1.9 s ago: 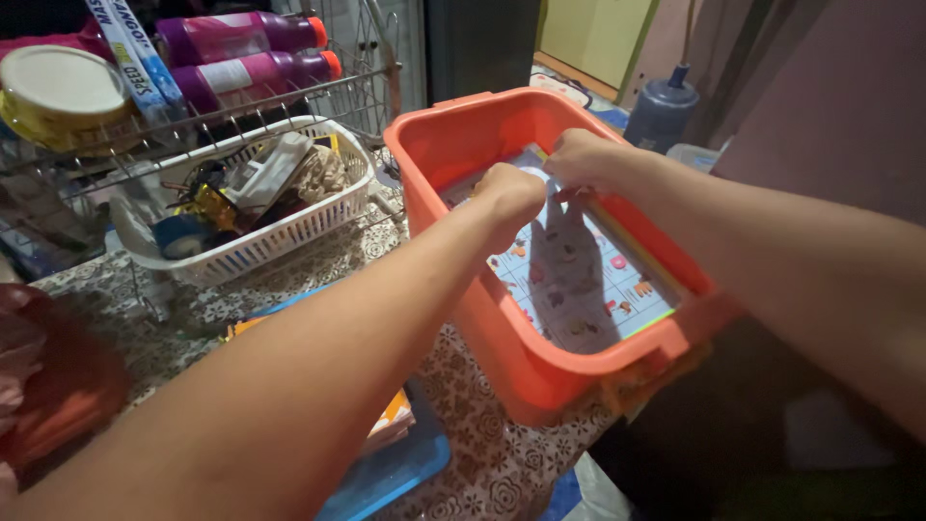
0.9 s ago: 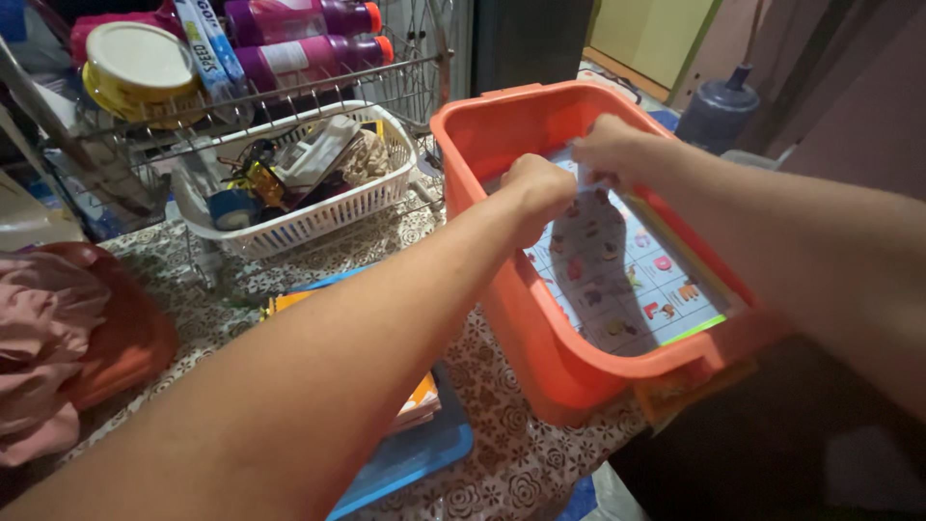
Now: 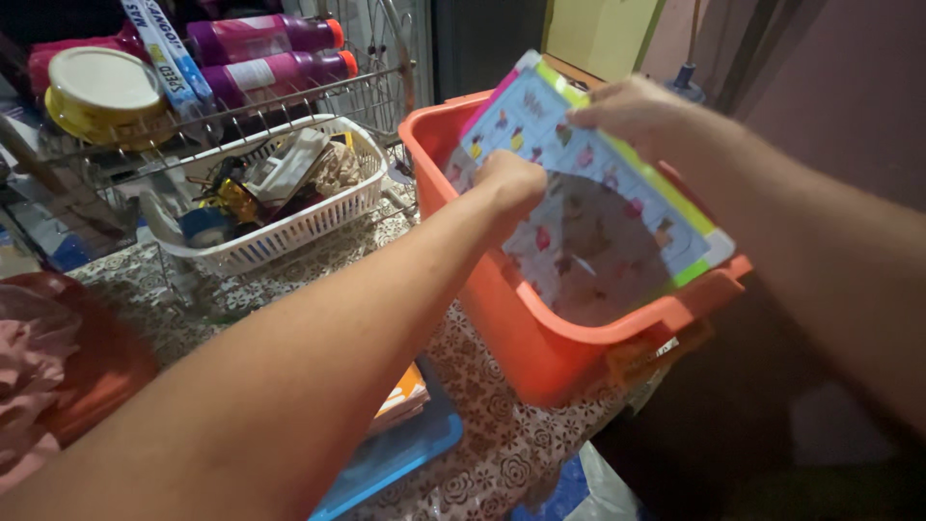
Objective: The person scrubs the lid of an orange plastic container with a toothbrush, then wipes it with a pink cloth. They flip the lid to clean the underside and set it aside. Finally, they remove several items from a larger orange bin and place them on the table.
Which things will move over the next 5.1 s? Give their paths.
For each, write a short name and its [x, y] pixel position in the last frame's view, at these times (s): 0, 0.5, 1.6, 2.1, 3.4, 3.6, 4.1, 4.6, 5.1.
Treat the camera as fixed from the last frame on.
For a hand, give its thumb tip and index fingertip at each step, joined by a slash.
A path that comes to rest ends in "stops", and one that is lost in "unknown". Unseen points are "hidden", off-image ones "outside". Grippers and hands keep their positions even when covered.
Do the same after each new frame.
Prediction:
alphabet board with colorful frame: [576, 195] [590, 99] [358, 295] [378, 395] [409, 398] stops
notebook stack with purple cover: [579, 311] [579, 311] [579, 311] [579, 311] [579, 311] [579, 311] [562, 226] [556, 233] [552, 210]
left hand: [534, 177]/[515, 179] [475, 104]/[437, 102] [259, 280]/[274, 293] [274, 390]/[274, 400] [502, 137]/[448, 129] [554, 143]/[513, 153] [550, 210]/[525, 220] [550, 229]/[531, 238] [549, 233]/[535, 241]
right hand: [569, 120]/[575, 121] outside [424, 196]/[446, 200] [431, 299]/[443, 298] [579, 186]/[574, 178] [608, 198]/[613, 203] [605, 223]/[621, 249] [624, 227]/[610, 237] [589, 207]/[588, 220]

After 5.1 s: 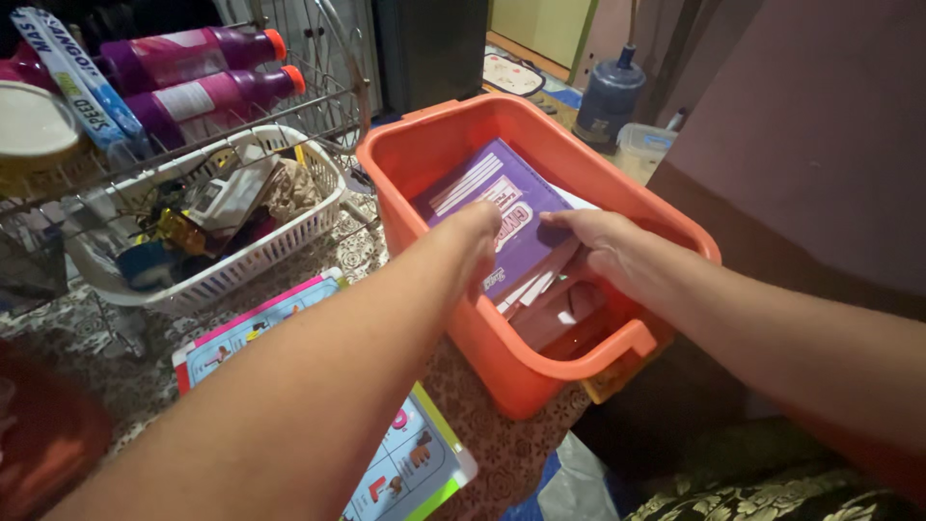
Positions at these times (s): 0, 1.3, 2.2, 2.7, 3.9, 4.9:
notebook stack with purple cover: [502, 220] [350, 195] [258, 397] [253, 376] stops
notebook stack with green cover: [553, 311] [553, 311] [553, 311] [553, 311] [511, 266] [490, 236]
left hand: [501, 243]/[488, 250] [319, 199]/[326, 194] [250, 405]/[246, 396] [247, 374]/[200, 354] [498, 196]/[497, 218] [483, 192]/[489, 220]
right hand: [540, 215]/[541, 227] [422, 214]/[435, 195] [304, 427]/[337, 409] [295, 376]/[320, 353] [545, 228]/[543, 238] [507, 219]/[511, 231]

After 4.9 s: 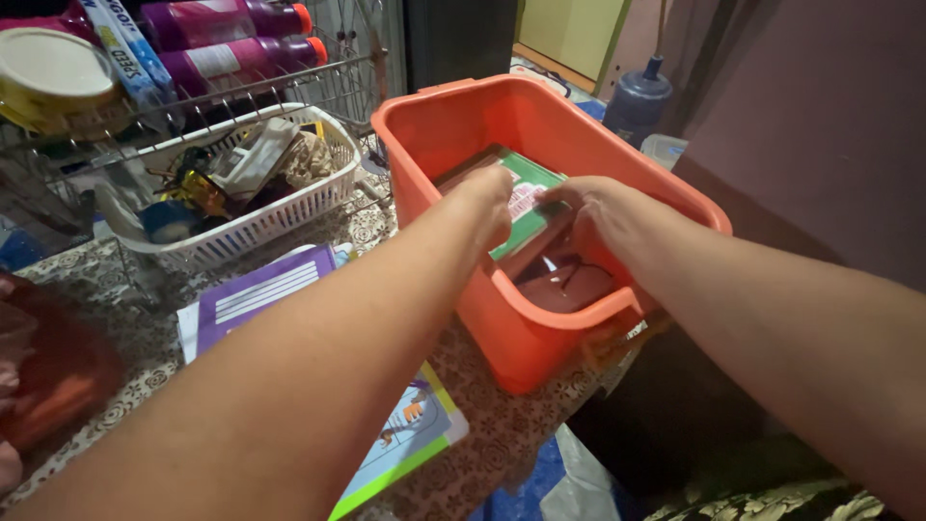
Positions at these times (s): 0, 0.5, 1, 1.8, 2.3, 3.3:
notebook stack with green cover: [518, 205] [529, 156] [502, 70] [279, 312] [296, 333] [276, 300]
left hand: [514, 160]/[518, 190] [513, 137]/[532, 169] [442, 53]/[462, 74] [245, 313]/[252, 312] [268, 333]/[274, 326] [518, 159]/[516, 170]
right hand: [534, 193]/[537, 207] [579, 137]/[578, 127] [569, 43]/[554, 38] [327, 336]/[341, 323] [330, 371]/[357, 374] [572, 227]/[572, 235]

